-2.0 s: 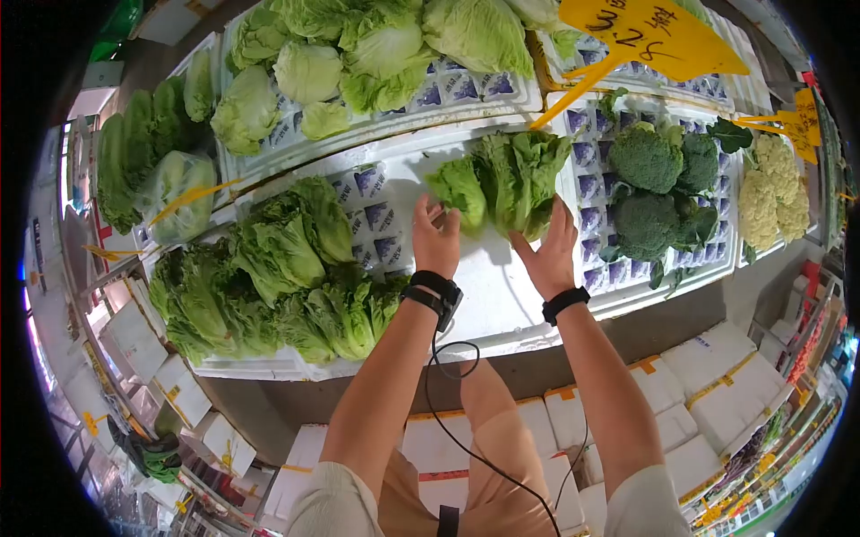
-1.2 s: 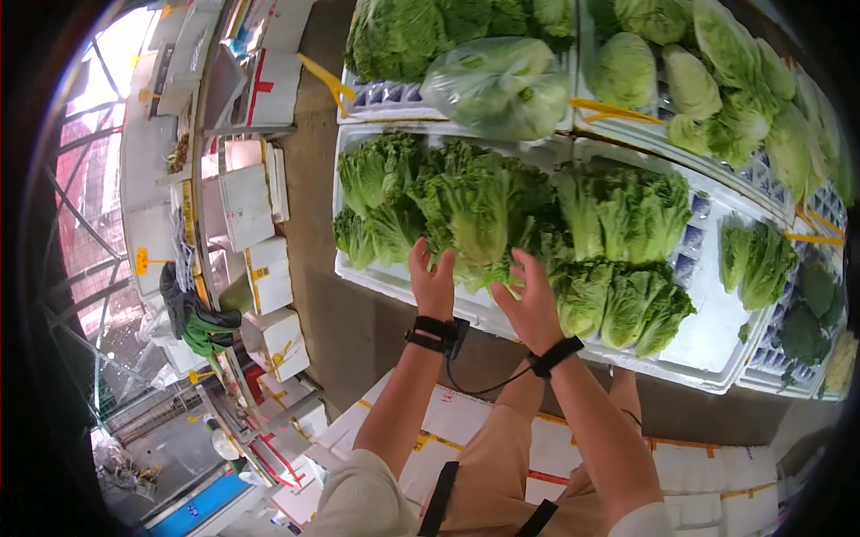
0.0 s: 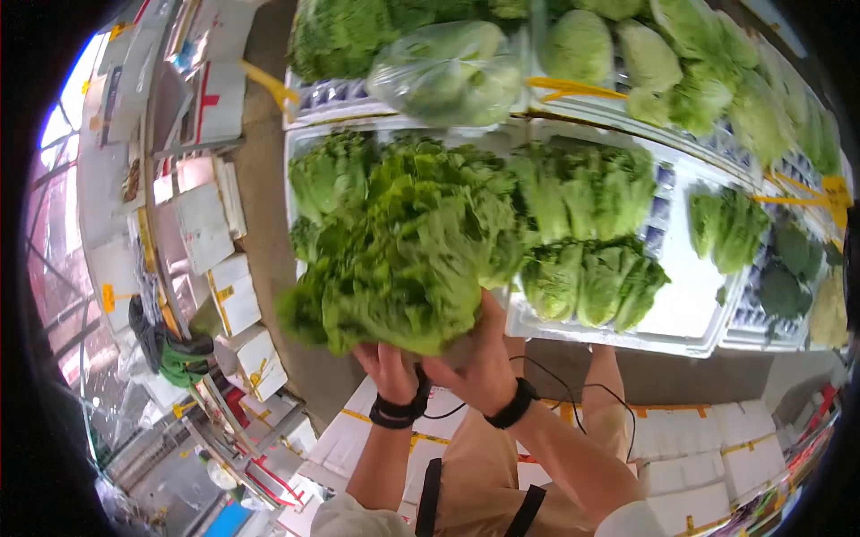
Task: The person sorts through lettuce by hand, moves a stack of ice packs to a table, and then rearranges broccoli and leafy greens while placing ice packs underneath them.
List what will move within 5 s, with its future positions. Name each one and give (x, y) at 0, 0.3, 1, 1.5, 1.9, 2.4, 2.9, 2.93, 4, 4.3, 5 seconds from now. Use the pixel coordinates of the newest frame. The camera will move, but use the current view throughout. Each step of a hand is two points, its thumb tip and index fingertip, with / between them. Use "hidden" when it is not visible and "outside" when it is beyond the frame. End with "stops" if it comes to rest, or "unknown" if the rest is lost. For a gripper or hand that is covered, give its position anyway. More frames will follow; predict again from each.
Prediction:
bunch of green lettuce: (400, 266) (658, 282) (707, 294) stops
leafy lettuce head: hidden hidden hidden (518, 252) (502, 238) (649, 233) (679, 225) stops
purple and white ice pack sheet: (657, 215) (657, 215) (657, 215) (657, 215) (657, 215) (657, 215) (657, 215) (657, 215) (652, 231) (677, 236) (694, 228)
left hand: (395, 328)/(373, 304) (629, 359)/(615, 308) (697, 331)/(695, 301) (539, 315)/(524, 290) (508, 272)/(472, 244) (663, 280)/(633, 246) (681, 262)/(666, 236) (676, 261)/(665, 235) (555, 223)/(515, 203) (550, 223)/(515, 205) (558, 228)/(528, 210)
right hand: (431, 352)/(479, 284) (665, 369)/(697, 319) (709, 342)/(725, 333) (602, 343)/(609, 318) (554, 322)/(563, 299) (640, 322)/(646, 307) (685, 299)/(687, 285) (686, 295)/(688, 280) (651, 188)/(655, 181) (679, 202)/(684, 194) (741, 275)/(744, 270)

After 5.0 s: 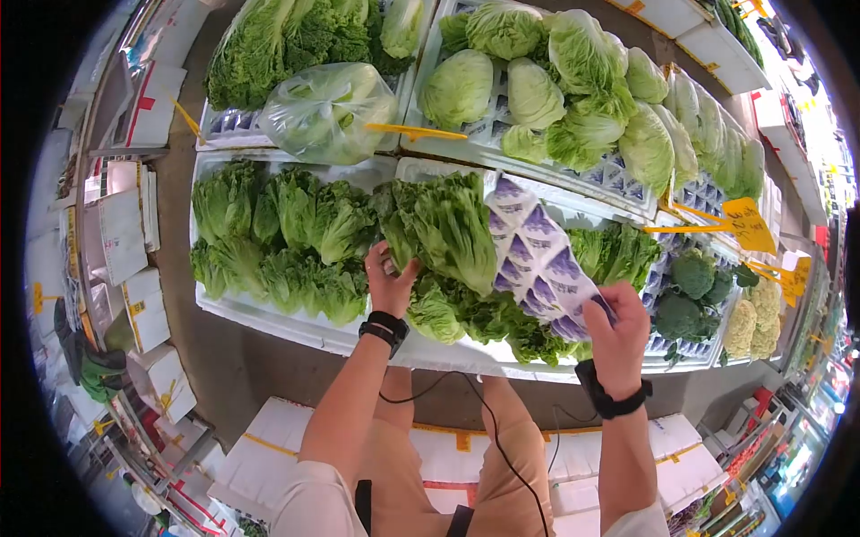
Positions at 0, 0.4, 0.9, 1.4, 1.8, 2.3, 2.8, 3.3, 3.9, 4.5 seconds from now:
purple and white ice pack sheet: (540, 262) (620, 284) (685, 379) (689, 370) (694, 365) (683, 368) (687, 367) (684, 368) (688, 376) (688, 388)
small lettuce head: (433, 311) (433, 311) (449, 301) (406, 314) stops
small pale lettuce head: (537, 341) (537, 341) (537, 341) (537, 341) (517, 350) (470, 347) hidden hidden (453, 322) (453, 322)
romaine lettuce head: (486, 318) (486, 318) (486, 318) (486, 318) (486, 318) (486, 318) (486, 318) (493, 301) (500, 321) (500, 321)
dark green lettuce head: (469, 235) (469, 235) (469, 235) (469, 235) (469, 235) (469, 235) (469, 235) (469, 235) (521, 207) (503, 214)
left hand: (414, 262)/(388, 245) (425, 261)/(393, 243) (467, 322)/(438, 300) (422, 343)/(388, 322) (505, 363)/(489, 337) (463, 340)/(471, 330) (521, 330)/(537, 310) (518, 342)/(535, 327) (559, 245)/(564, 211) (514, 216)/(533, 200)
right hand: (590, 307)/(595, 302) (672, 378)/(678, 365) (741, 486)/(755, 458) (734, 459)/(744, 446) (740, 446)/(741, 435) (730, 442)/(729, 436) (733, 443)/(731, 438) (727, 444)/(727, 441) (727, 458)/(729, 448) (723, 463)/(723, 455)

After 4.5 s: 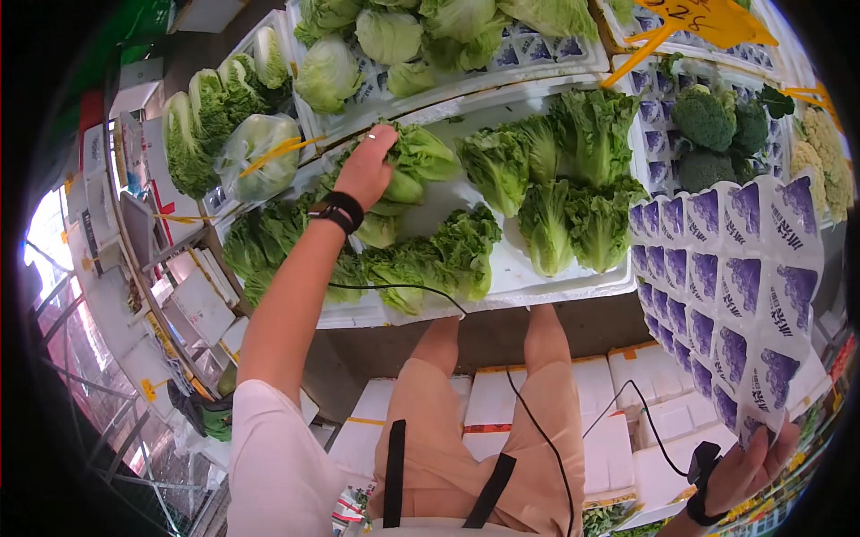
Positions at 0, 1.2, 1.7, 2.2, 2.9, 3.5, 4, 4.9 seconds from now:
purple and white ice pack sheet: (723, 293) (707, 283) (705, 288) (673, 308) (638, 309) (701, 291) (736, 295) (220, 504)
dark green lettuce head: (422, 152) (447, 174) stops
green lettuce head: (313, 284) (313, 284) (313, 284) (305, 281) (267, 250) (506, 250) (490, 242) (490, 242)
left hand: (386, 162)/(394, 137) (402, 180)/(390, 150) (360, 191)/(344, 176) (315, 279)/(302, 275) (286, 267)/(274, 266) (527, 276)/(497, 260) (481, 298)/(458, 270) (275, 401)/(276, 390)
right hand: (767, 434)/(772, 417) (762, 429)/(766, 414) (766, 425)/(771, 409) (750, 463)/(752, 430) (736, 464)/(742, 454) (756, 453)/(762, 436) (777, 456)/(787, 431) unknown

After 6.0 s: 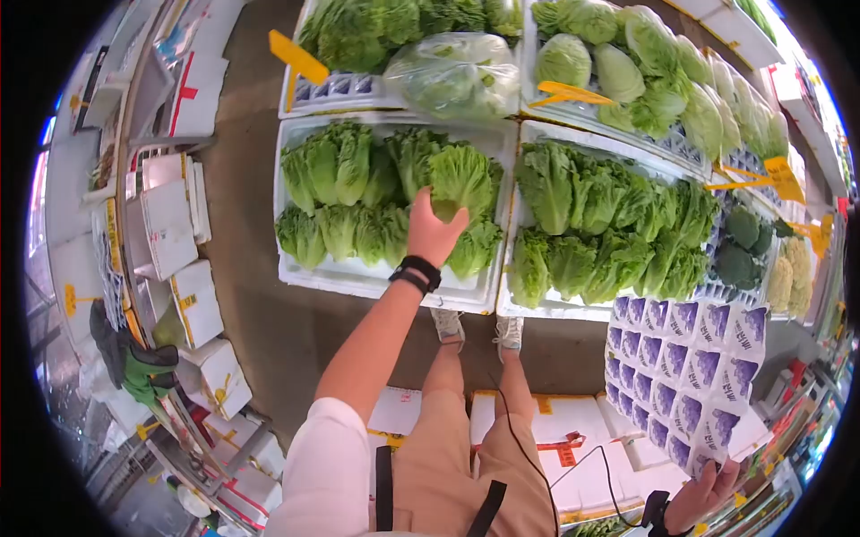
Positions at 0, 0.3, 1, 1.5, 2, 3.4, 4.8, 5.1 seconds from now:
purple and white ice pack sheet: (680, 376) (678, 379) (581, 473) (117, 485) hidden (63, 315) hidden hidden
left hand: (460, 211)/(434, 188) (467, 211)/(440, 186) (334, 483)/(325, 474) (226, 501)/(225, 490) (122, 402)/(131, 385) (77, 341)/(77, 341) (271, 531)/(277, 531) outside
right hand: (714, 463)/(717, 458) (709, 462)/(715, 457) outside unknown

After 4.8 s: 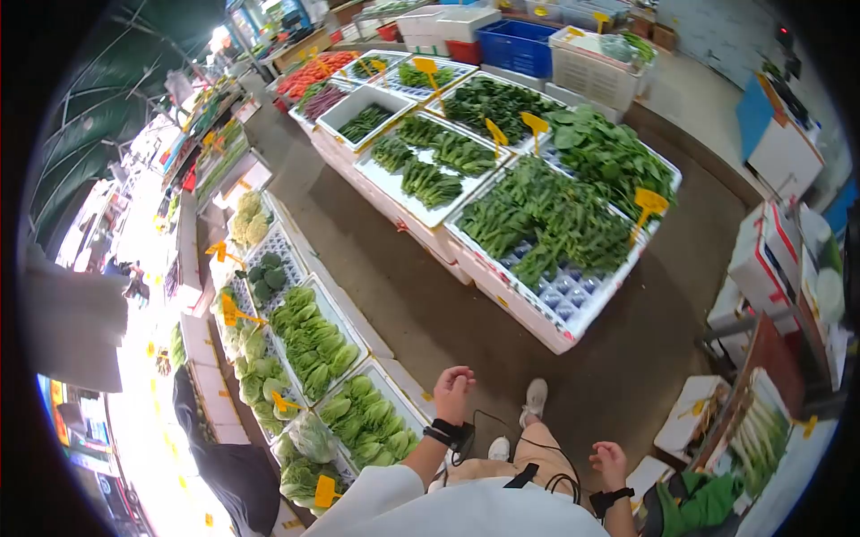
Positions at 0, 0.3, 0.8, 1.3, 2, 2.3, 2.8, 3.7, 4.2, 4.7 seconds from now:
purple and white ice pack sheet: (570, 291) (570, 291) (570, 291) (570, 291) (570, 291) (570, 291) (570, 291) (566, 286) (575, 281) (594, 275)
left hand: (463, 374)/(466, 367) (412, 322)/(413, 317) (376, 246)/(377, 244) (474, 225)/(467, 214) (487, 214)/(476, 217) (487, 214)/(476, 218) (484, 215)/(477, 215) (579, 249)/(590, 249) (599, 260)/(619, 254) (606, 260)/(616, 255)
right hand: (602, 447)/(598, 445) (580, 330)/(575, 331) (510, 264)/(512, 265) (498, 241)/(518, 248) (492, 228)/(508, 240) (493, 222)/(508, 231) (490, 226)/(509, 239) (589, 270)/(590, 286) (595, 266)/(596, 277) (609, 265)/(608, 278)

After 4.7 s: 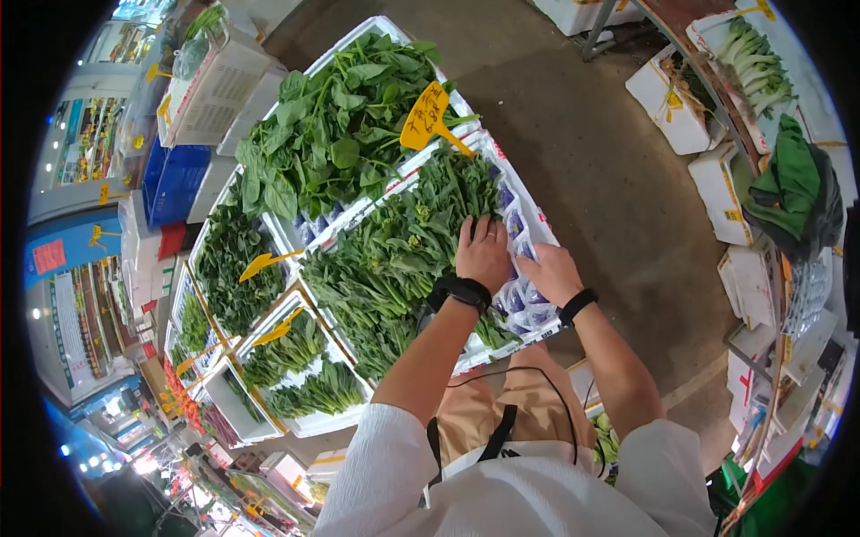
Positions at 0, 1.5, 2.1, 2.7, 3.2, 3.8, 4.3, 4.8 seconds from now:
purple and white ice pack sheet: (521, 275) (750, 385) (768, 461) (758, 470) (830, 357) hidden (815, 307) (826, 329)
left hand: (505, 247)/(501, 222) (426, 425)/(432, 414) (568, 416)/(581, 396) (767, 357)/(774, 341) (829, 321)/(824, 324) unknown
right hand: (521, 260)/(538, 263) (792, 395)/(795, 390) (787, 466)/(790, 465) (781, 464)/(778, 467) unknown

